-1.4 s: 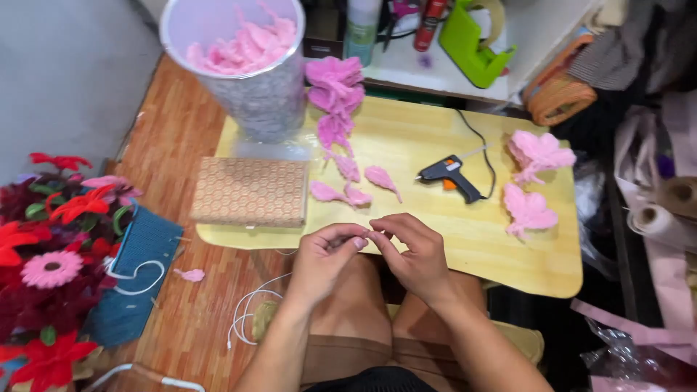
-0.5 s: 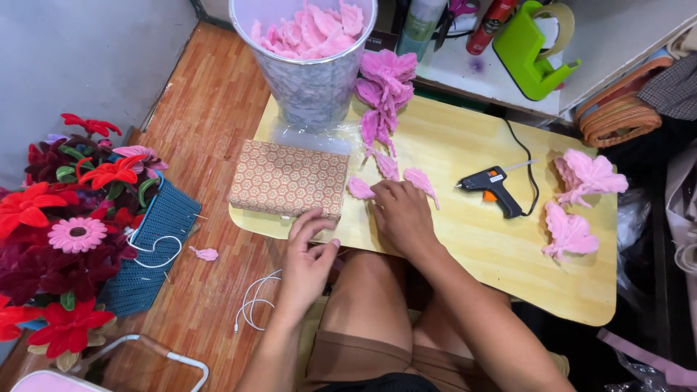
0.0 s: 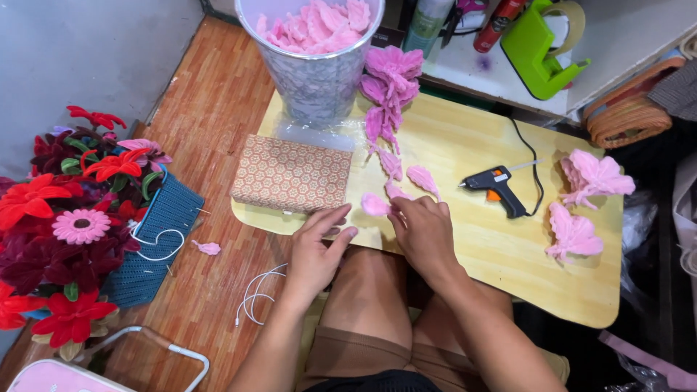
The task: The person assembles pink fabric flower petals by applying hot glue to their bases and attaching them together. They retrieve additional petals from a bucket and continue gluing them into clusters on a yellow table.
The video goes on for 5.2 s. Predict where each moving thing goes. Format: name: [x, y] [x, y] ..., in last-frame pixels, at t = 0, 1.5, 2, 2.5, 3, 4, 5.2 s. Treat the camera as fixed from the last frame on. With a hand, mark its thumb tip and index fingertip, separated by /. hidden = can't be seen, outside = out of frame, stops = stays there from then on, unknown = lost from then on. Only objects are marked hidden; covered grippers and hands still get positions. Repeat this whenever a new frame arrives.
black hot glue gun: [495, 183] [494, 183] [518, 191] [493, 211] [481, 213] [496, 183] [504, 183]
pink fabric petal: [375, 205] [389, 205] [399, 198] [415, 194] [431, 204] [405, 197] [389, 176]
pink fabric petal: [394, 192] [394, 192] [394, 192] [394, 192] [394, 192] hidden [416, 224]
left hand: [355, 230]/[349, 205] [389, 227]/[385, 221] [408, 228]/[407, 220] [417, 216]/[419, 213] [427, 223]/[431, 221] [405, 220]/[409, 216] [393, 202]/[395, 197]
right hand: [392, 217]/[392, 204] [492, 205]/[514, 182] [501, 214]/[511, 207] [474, 219]/[499, 208] [472, 219]/[491, 210] [479, 206]/[504, 200] [429, 223]/[422, 216]

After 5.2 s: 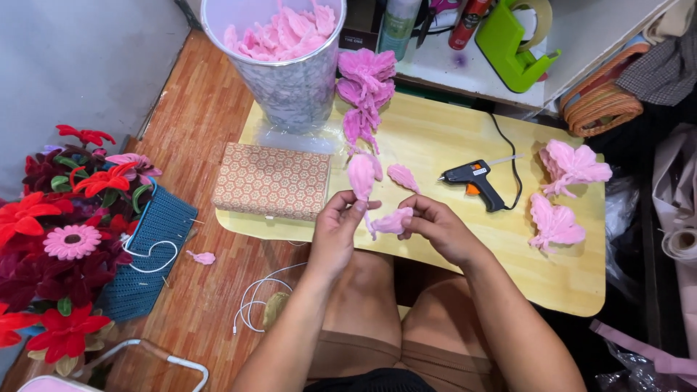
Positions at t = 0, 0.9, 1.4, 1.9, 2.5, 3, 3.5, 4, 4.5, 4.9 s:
pink fabric petal: [360, 176] [341, 171] [366, 171] [371, 172] [370, 169] [385, 182] [395, 186] [393, 185] [392, 192] [387, 196]
pink fabric petal: [392, 222] [380, 217] [382, 223] [385, 229] [384, 221] [418, 194] [417, 192] [417, 193] [420, 193] [417, 199]
left hand: [365, 201]/[367, 196] [347, 196]/[346, 192] [364, 196]/[362, 194] [365, 195]/[367, 193] [366, 194]/[370, 190] [391, 205]/[391, 200] [393, 208]/[394, 201] [394, 209]/[394, 202] [402, 217]/[401, 211] [399, 221]/[398, 212]
right hand: [403, 220]/[397, 214] [389, 213]/[387, 205] [381, 225]/[381, 233] [396, 221]/[389, 208] [382, 233]/[384, 215] [412, 207]/[415, 200] [411, 206]/[414, 200] [411, 205]/[413, 198] [413, 207]/[416, 198] [409, 213]/[413, 203]

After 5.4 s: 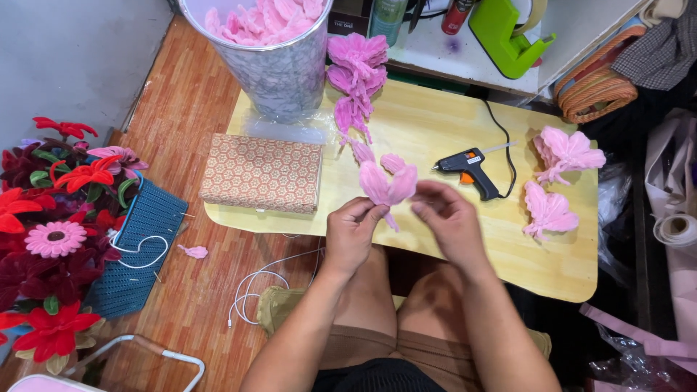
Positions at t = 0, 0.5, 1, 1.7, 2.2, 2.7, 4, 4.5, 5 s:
black hot glue gun: [466, 166] [470, 164] [455, 183] [453, 177] [459, 161] [468, 159] [476, 159] stops
pink fabric petal: [374, 183] [364, 171] [381, 168] [375, 169] [368, 166] [331, 164] [318, 134] [319, 141] [331, 148]
pink fabric petal: [402, 184] [388, 166] [406, 161] [400, 162] [396, 162] [362, 159] [348, 120] [346, 129] [360, 138]
pink fabric petal: [362, 151] [362, 151] [362, 151] [362, 151] hidden hidden [384, 206] [378, 210] [421, 175]
left hand: [387, 206]/[387, 206] [377, 190]/[380, 195] [396, 186]/[396, 195] [392, 186]/[393, 195] [387, 189]/[385, 193] [351, 188]/[355, 187] [347, 153]/[351, 154] [341, 159]/[350, 167] [358, 167]/[362, 168]
right hand: [407, 205]/[416, 182] [471, 188]/[486, 166] [442, 197]/[455, 185] [450, 196]/[458, 184] [447, 182]/[473, 172] [455, 173]/[479, 157] [397, 211]/[396, 195] [396, 202]/[385, 194] [424, 175]/[424, 169]

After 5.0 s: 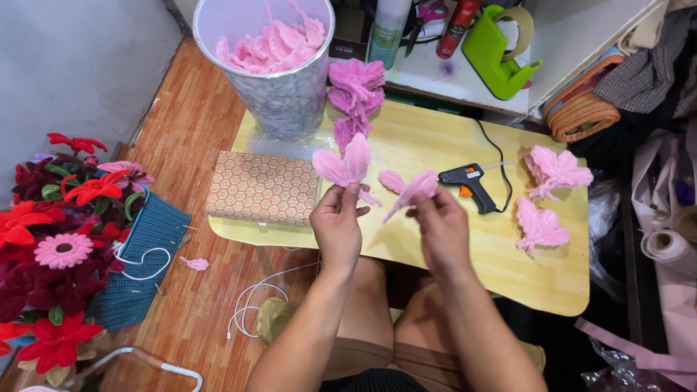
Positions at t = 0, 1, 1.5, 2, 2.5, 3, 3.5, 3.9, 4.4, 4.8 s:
pink fabric petal: [330, 167] [364, 174] [365, 175] [364, 176] [366, 178] [363, 182] [374, 184] [399, 207] [420, 234] [414, 218]
pink fabric petal: [357, 157] [392, 169] [393, 169] [392, 169] [393, 173] [390, 178] [402, 184] [428, 223] [444, 254] [438, 238]
pink fabric petal: [415, 192] [416, 180] [416, 181] [416, 182] [414, 186] [410, 197] [417, 208] [436, 250] [444, 282] [440, 265]
left hand: [355, 184]/[359, 185] [385, 195]/[388, 195] [388, 197]/[390, 193] [387, 196]/[392, 204] [383, 200]/[390, 212] [377, 203]/[383, 214] [387, 212]/[391, 223] [404, 236]/[398, 252] [414, 257]/[406, 273] [410, 247]/[405, 264]
right hand: [418, 192]/[418, 186] [411, 185]/[411, 182] [410, 185]/[411, 184] [408, 187]/[409, 187] [406, 192]/[408, 192] [430, 193]/[428, 179] [441, 198]/[436, 195] [478, 187]/[460, 171] [432, 213]/[424, 213] [440, 200]/[425, 177]

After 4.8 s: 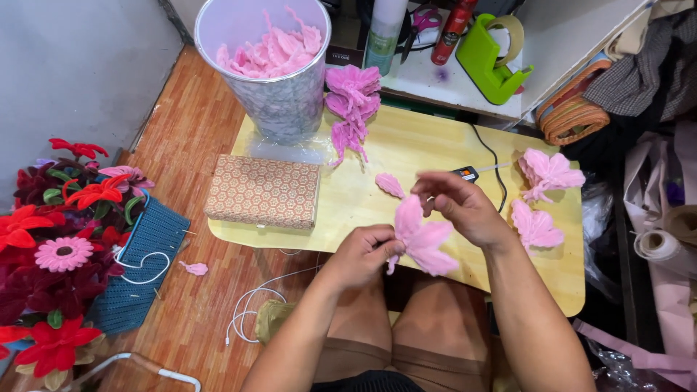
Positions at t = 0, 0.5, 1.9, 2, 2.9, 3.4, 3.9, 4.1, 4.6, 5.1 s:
pink fabric petal: [408, 217] [376, 189] [519, 216] stops
pink fabric petal: [432, 235] [400, 189] [536, 222] [539, 221] [542, 215] [540, 221] stops
pink fabric petal: [435, 261] [416, 208] [551, 235] stops
marble-patterned bucket of petals: [271, 70] [271, 70] [271, 70] [271, 70] [271, 70] [271, 70] [271, 70] [278, 60] [304, 62] [310, 68]
left hand: [405, 244]/[400, 261] [386, 215]/[391, 223] [540, 245]/[530, 242] [540, 245]/[525, 238] [514, 312]/[510, 316] [386, 218]/[385, 212] [310, 159]/[305, 162] [272, 102]/[226, 72] [286, 110]/[274, 107] [291, 119]/[281, 120]
right hand: [434, 198]/[419, 176] [417, 215]/[414, 217] [541, 243]/[538, 242] [542, 242]/[539, 242] [529, 229]/[539, 225] [451, 214]/[463, 203] [347, 138]/[352, 122] [286, 48]/[291, 8] [294, 103]/[259, 33] [296, 104]/[268, 53]

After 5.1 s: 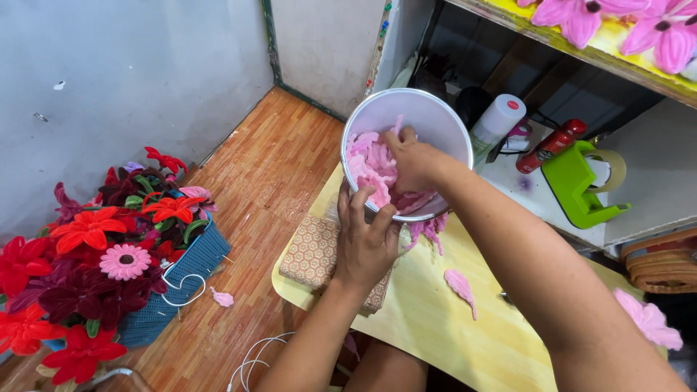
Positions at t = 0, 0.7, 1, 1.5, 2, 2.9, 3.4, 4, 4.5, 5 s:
marble-patterned bucket of petals: [406, 156] [398, 153] [387, 150] [388, 145] [385, 146] [410, 180] [408, 176] [393, 166] [393, 165] [412, 185]
handful of pink petals: [388, 152] [409, 119] [452, 113] [448, 283] [429, 283] [444, 308] stops
handful of pink petals: hidden hidden hidden hidden hidden hidden [412, 212] [508, 273] [447, 278] [454, 287]
left hand: [400, 217]/[391, 215] [399, 212]/[388, 206] [392, 207]/[386, 198] [391, 205]/[386, 196] [390, 208]/[384, 201] [403, 254]/[398, 248] [404, 251]/[401, 245] [395, 241]/[394, 236] [398, 239]/[396, 235] [407, 262]/[406, 258]
right hand: [397, 195]/[382, 141] [411, 157]/[410, 104] [440, 147]/[454, 88] [448, 306]/[457, 259] [437, 316]/[442, 259] [376, 221]/[397, 182] [404, 211]/[406, 197] [482, 271]/[493, 250] [435, 304]/[462, 259] [420, 225]/[404, 186]

